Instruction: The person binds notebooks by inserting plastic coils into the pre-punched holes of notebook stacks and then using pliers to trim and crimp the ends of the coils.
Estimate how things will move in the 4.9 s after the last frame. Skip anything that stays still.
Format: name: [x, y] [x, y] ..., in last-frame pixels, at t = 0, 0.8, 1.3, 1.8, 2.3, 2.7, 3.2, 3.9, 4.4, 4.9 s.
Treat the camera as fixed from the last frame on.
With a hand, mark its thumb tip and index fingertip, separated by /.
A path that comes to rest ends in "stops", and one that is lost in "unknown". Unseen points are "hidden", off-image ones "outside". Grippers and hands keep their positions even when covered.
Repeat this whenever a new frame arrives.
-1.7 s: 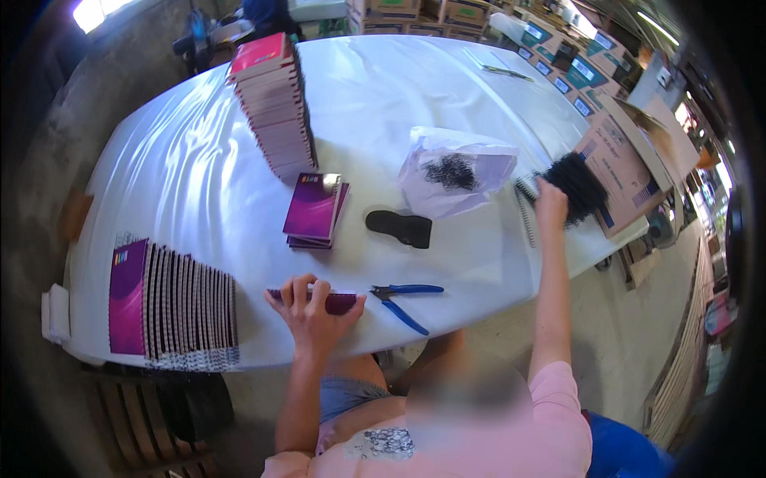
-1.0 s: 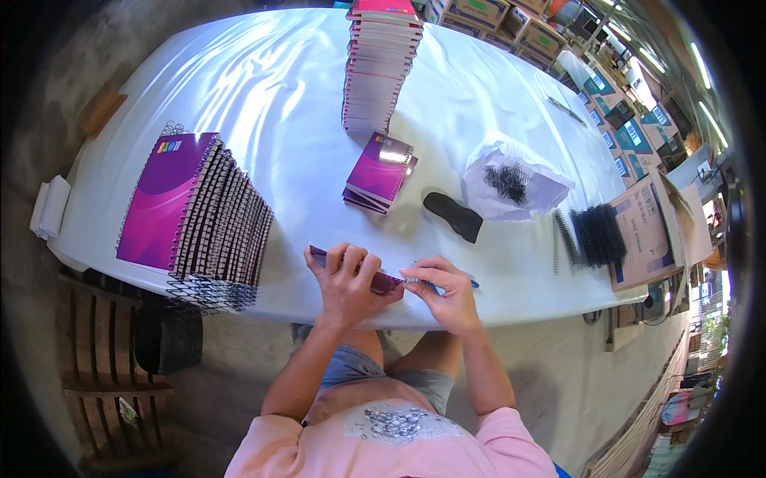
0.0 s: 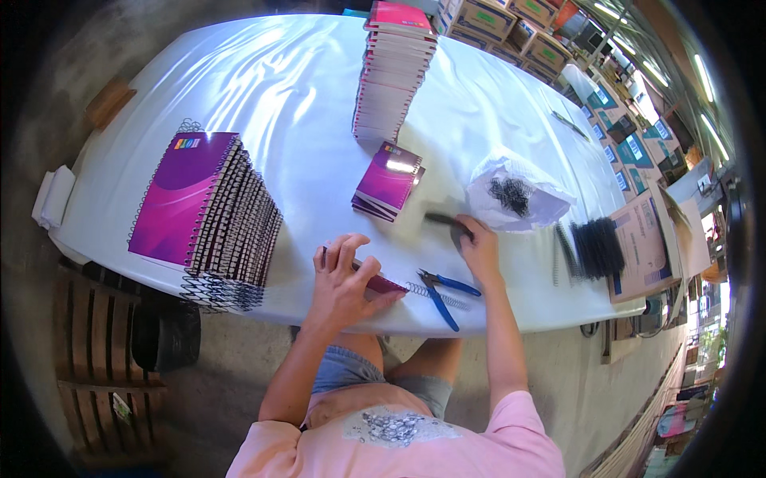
purple notebook: [364, 275] [364, 277] [358, 272] [369, 280] [366, 268] [358, 260] [360, 252] [360, 269] [159, 200] [174, 202]
black spiral coil: [433, 294] [419, 301] [399, 291] [383, 285] [375, 257] [371, 252] [377, 248] [364, 255] [125, 170] [149, 171]
black rubber pad: [450, 223] [424, 273] [396, 286] [354, 269] [480, 240] stops
blue-handled pliers: [442, 293] [442, 293] [442, 293] [442, 293] [442, 293] [425, 299] [388, 309] [440, 278] [458, 283] [458, 283]
left hand: [392, 294]/[369, 274] [387, 295]/[363, 272] [380, 283]/[342, 243] [383, 289]/[335, 245] [355, 264]/[317, 239] [360, 274]/[302, 239] [361, 278]/[315, 250] [324, 293]/[275, 279] [122, 230]/[98, 234] [113, 218]/[145, 204]
right hand: [455, 238]/[451, 217] [419, 275]/[401, 263] [392, 270]/[376, 260] [377, 266]/[361, 254] [474, 284]/[498, 258] [417, 309]/[427, 278] [376, 328]/[383, 291] [431, 284]/[446, 265] [203, 141]/[215, 109] [196, 143]/[202, 128]

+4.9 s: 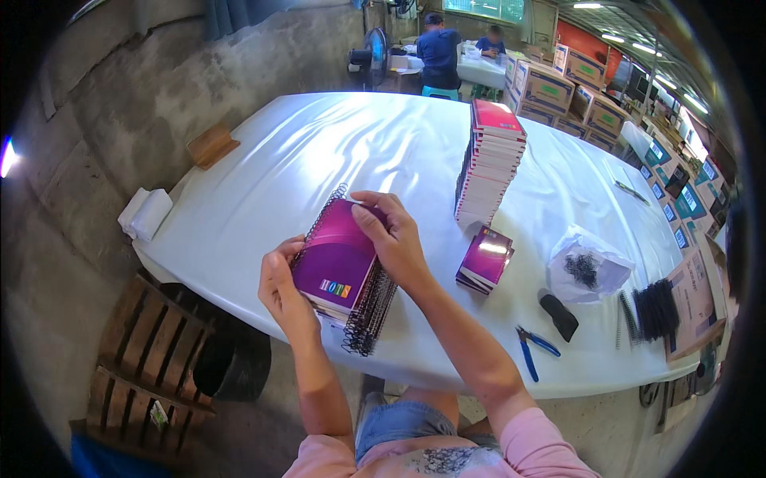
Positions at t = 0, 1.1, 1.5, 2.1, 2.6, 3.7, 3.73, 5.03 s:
purple notebook: [486, 255] [482, 329] [479, 331] [471, 336] [470, 337] [474, 334] [474, 334] [470, 346]
black spiral coil: hidden hidden hidden [615, 316] [613, 306] [521, 352] [523, 351] [514, 378]
black rubber pad: [559, 315] [559, 315] [559, 315] [559, 315] [559, 315] [559, 315] [559, 315] [500, 368]
left hand: [273, 252]/[301, 249] [493, 351]/[481, 331] [498, 342]/[484, 329] [491, 346]/[479, 335] [494, 347]/[478, 338] [489, 350]/[479, 334] [487, 349]/[478, 333] [472, 361]/[466, 342]
right hand: [358, 210]/[356, 198] [501, 353]/[500, 337] [614, 308]/[618, 297] [618, 312]/[616, 300] [613, 304]/[612, 293] [512, 351]/[508, 335] [513, 349]/[510, 332] [511, 352]/[501, 345]

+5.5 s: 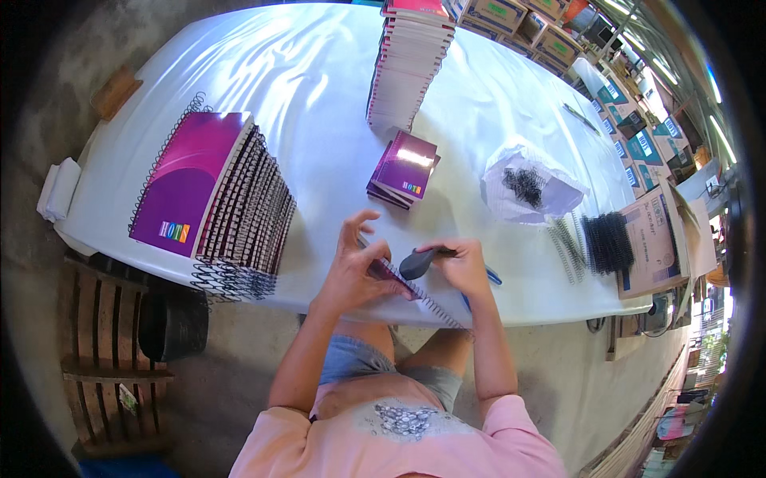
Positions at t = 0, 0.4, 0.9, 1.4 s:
purple notebook: [388, 271] [384, 267] [387, 271] [394, 249]
black spiral coil: [425, 300] [420, 288] [404, 279] [406, 242]
black rubber pad: [423, 261] [398, 252] [394, 236] [495, 224]
blue-handled pliers: [481, 278] [481, 278] [481, 278] [463, 274]
left hand: [401, 292]/[384, 263] [402, 284]/[362, 230] [403, 285]/[360, 236] [376, 260]/[338, 225]
right hand: [432, 266]/[418, 253] [417, 256]/[403, 242] [418, 243]/[405, 231] [458, 286]/[469, 260]

